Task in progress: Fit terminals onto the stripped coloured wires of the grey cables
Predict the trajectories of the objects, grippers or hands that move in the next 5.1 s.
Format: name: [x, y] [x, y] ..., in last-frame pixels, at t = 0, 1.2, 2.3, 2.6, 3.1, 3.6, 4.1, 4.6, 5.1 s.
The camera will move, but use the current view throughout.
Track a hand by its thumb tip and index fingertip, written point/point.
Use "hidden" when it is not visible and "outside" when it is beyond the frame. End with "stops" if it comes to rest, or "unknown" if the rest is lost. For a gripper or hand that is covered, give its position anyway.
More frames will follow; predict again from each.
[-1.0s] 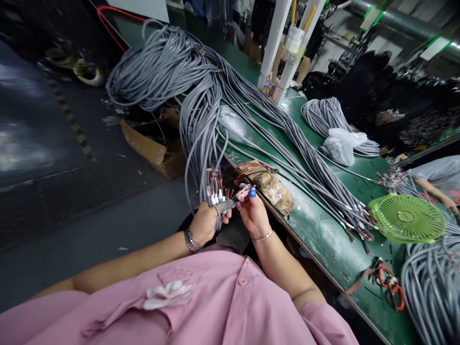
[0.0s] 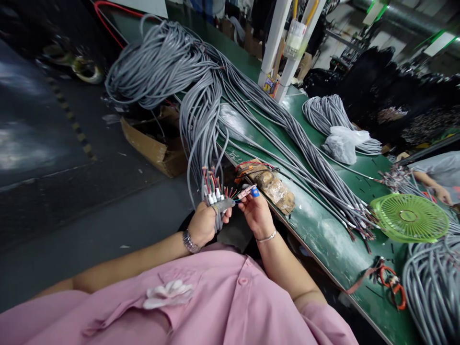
left hand: [231, 201]/[230, 207] [227, 209]/[225, 215] [230, 206]/[229, 213] [232, 203]/[231, 211] [233, 210]/[230, 218] [234, 212]/[228, 223] [230, 207]/[229, 214] [233, 204]/[232, 211] [236, 205]/[233, 213]
right hand: [254, 188]/[248, 192] [239, 203]/[237, 204] [248, 194]/[241, 199] [253, 190]/[246, 197] [239, 205]/[237, 204] [235, 209]/[237, 206] [241, 202]/[240, 203] [255, 187]/[245, 191] [253, 187]/[246, 192]

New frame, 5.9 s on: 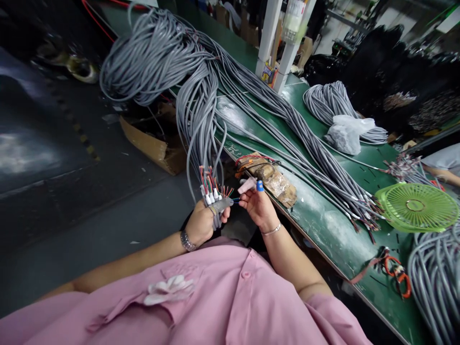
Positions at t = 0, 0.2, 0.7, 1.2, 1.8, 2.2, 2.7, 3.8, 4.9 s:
left hand: [229, 201]/[229, 207] [229, 197]/[229, 203] [234, 194]/[234, 199] [236, 196]/[234, 204] [229, 200]/[231, 206] [229, 198]/[230, 204] [236, 196]/[233, 202] [227, 194]/[226, 198] [231, 197]/[230, 204]

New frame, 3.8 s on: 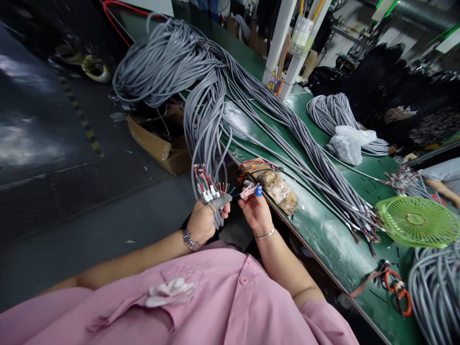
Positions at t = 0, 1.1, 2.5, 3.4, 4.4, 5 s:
bunch of grey cables: [205, 132] [202, 134] [203, 137] [205, 134] [205, 137] [193, 141]
single grey cable with stripped wires: hidden hidden hidden hidden [227, 208] [245, 231]
left hand: [229, 198]/[228, 202] [233, 201]/[231, 208] [231, 210]/[227, 219] [234, 199]/[233, 203] [227, 210]/[227, 216] [213, 211]/[217, 213]
right hand: [257, 186]/[248, 188] [259, 187]/[250, 190] [238, 205]/[239, 204] [259, 186]/[247, 191] [247, 204]/[238, 212] [262, 230]/[260, 236]

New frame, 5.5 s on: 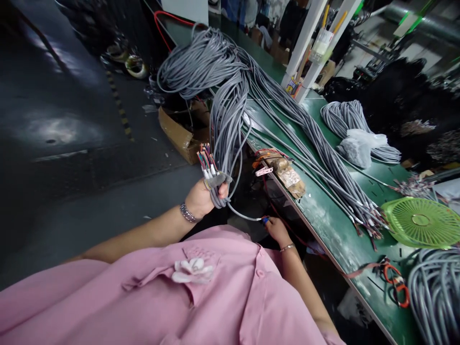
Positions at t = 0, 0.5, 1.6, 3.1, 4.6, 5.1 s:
bunch of grey cables: [226, 125] [231, 126] [229, 124] [235, 124] [239, 115] [239, 116]
single grey cable with stripped wires: [254, 219] [256, 228] [242, 186] stops
left hand: [224, 177]/[228, 182] [229, 184]/[234, 186] [241, 188]/[244, 183] [247, 191]/[242, 197] [249, 183]/[243, 189] [248, 186]/[245, 189]
right hand: [267, 220]/[266, 226] [287, 224]/[282, 201] [237, 203]/[238, 202] [249, 190]/[246, 190] [260, 181]/[255, 183] [253, 181]/[253, 184]

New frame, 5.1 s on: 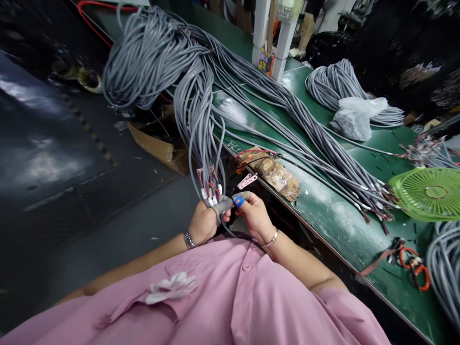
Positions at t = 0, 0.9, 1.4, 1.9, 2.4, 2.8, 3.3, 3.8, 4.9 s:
left hand: [231, 204]/[229, 208] [235, 196]/[231, 204] [235, 197]/[230, 205] [235, 200]/[230, 208] [233, 194]/[230, 200] stops
right hand: [235, 198]/[238, 200] [258, 174]/[244, 178] [257, 174]/[247, 180] [260, 176]/[246, 181] [256, 175]/[243, 179] [259, 174]/[245, 179] [255, 177]/[246, 179] [255, 177]/[247, 180] [253, 179]/[249, 185]

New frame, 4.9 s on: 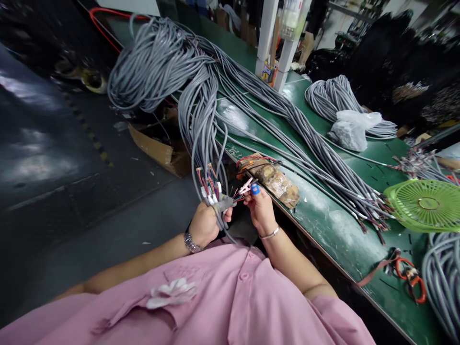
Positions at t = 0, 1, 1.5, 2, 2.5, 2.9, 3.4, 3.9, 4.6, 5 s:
single grey cable with stripped wires: [229, 203] [231, 203] [228, 208] [228, 215] [227, 214] [228, 216] [228, 216] [228, 213] [229, 203] [230, 204]
left hand: [230, 201]/[229, 206] [235, 199]/[233, 203] [230, 208]/[228, 211] [232, 213]/[230, 216] [230, 213]/[227, 217] [234, 216]/[230, 222] [234, 215]/[230, 221] [232, 212]/[229, 216] [233, 201]/[232, 206] [234, 202]/[232, 208]
right hand: [254, 185]/[249, 190] [257, 182]/[245, 180] [244, 197]/[238, 199] [235, 206]/[236, 205] [239, 207]/[239, 205] [233, 207]/[236, 207] [231, 206]/[235, 208] [235, 205]/[237, 207] [255, 181]/[246, 187] [255, 183]/[246, 188]

